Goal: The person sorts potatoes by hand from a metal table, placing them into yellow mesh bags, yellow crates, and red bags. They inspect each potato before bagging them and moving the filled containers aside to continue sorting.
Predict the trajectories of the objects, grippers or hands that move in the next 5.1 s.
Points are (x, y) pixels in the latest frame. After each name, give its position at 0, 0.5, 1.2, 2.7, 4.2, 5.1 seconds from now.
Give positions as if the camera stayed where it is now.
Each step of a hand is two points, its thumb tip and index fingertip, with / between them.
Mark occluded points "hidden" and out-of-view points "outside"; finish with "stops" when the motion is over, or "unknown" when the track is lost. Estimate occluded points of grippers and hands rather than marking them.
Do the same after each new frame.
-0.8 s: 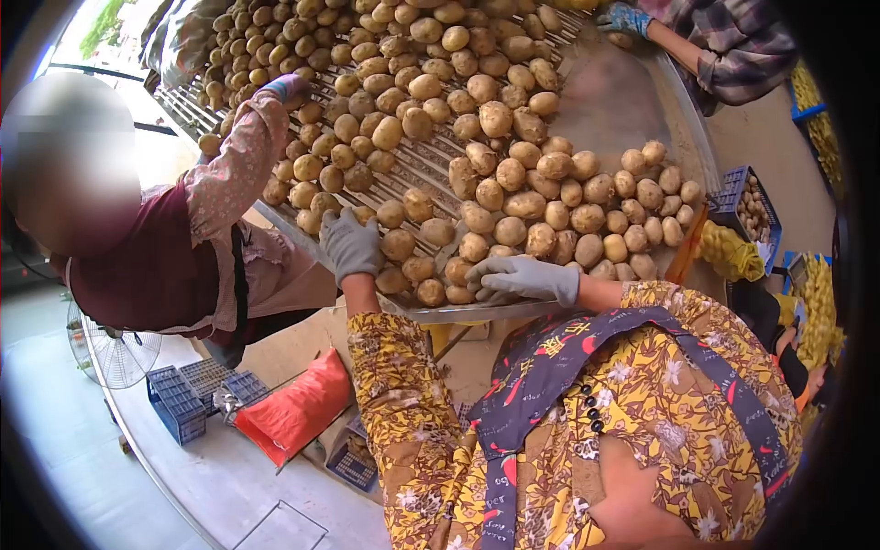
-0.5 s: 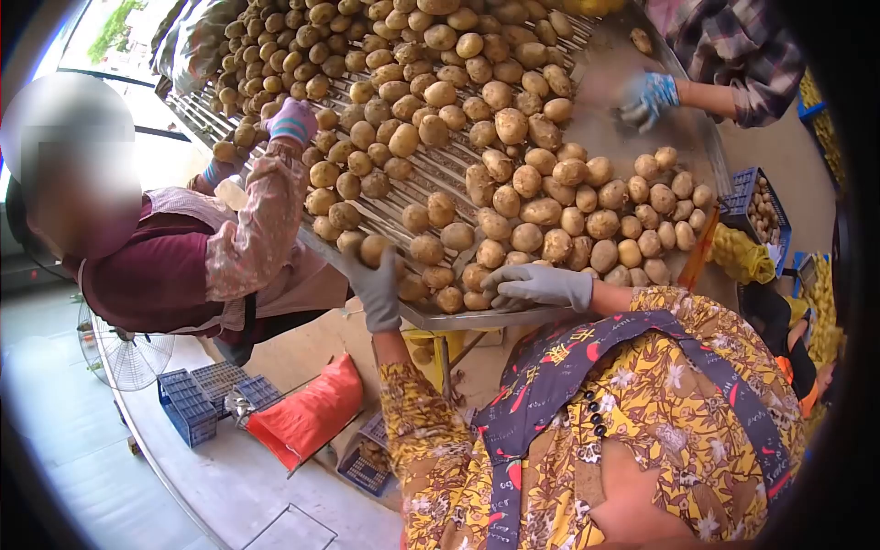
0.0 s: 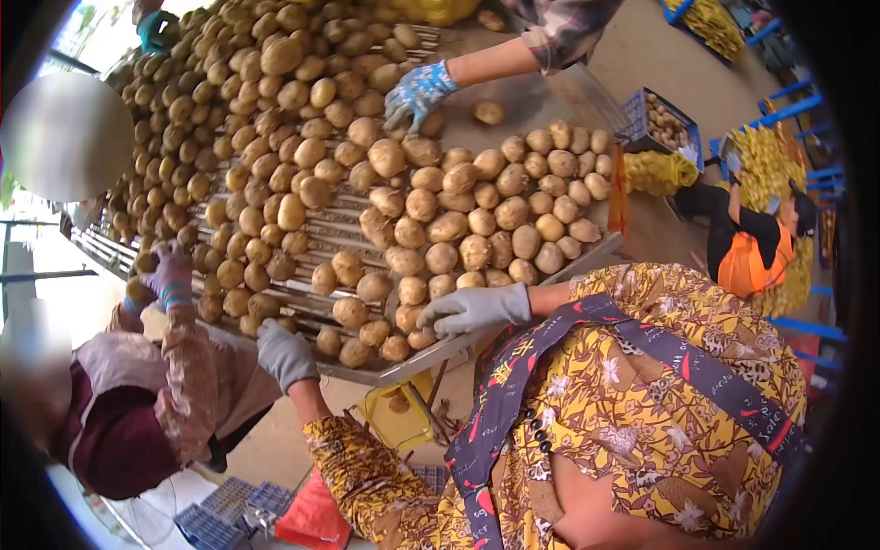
handful of potatoes: (278, 327) (335, 343) (448, 407) (397, 409) hidden hidden
handful of potatoes: hidden hidden hidden hidden (388, 395) (431, 355)
left hand: (292, 333)/(274, 325) (324, 336)/(320, 320) (426, 414)/(428, 392) (439, 413)/(428, 408) (364, 405)/(380, 384) (400, 347)/(388, 334)
right hand: (440, 330)/(425, 325) (448, 233)/(441, 221) (488, 258)/(470, 238) (427, 291)/(419, 269) (372, 346)/(353, 334) (422, 347)/(414, 353)

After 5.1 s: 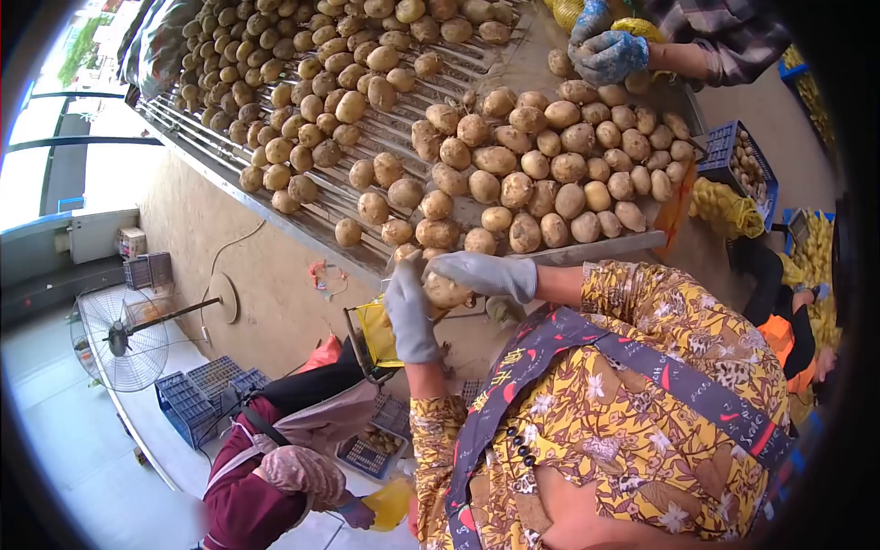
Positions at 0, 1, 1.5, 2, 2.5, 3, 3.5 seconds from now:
yellow mesh bag: (378, 334) (378, 334) (378, 334) (390, 324) (395, 329) (410, 337) (400, 349)
handful of potatoes: (443, 289) (456, 321) (393, 333) hidden hidden hidden hidden
left hand: (413, 264)/(407, 251) (479, 328)/(446, 304) (395, 356)/(368, 342) (375, 360)/(390, 360) (373, 357)/(372, 362) (448, 370)/(438, 359) (454, 367)/(449, 353)
right hand: (436, 274)/(427, 281) (447, 303)/(449, 289) (444, 332)/(445, 335) (374, 335)/(389, 332) (390, 338)/(406, 337) (406, 348)/(423, 348) (400, 375)/(420, 372)

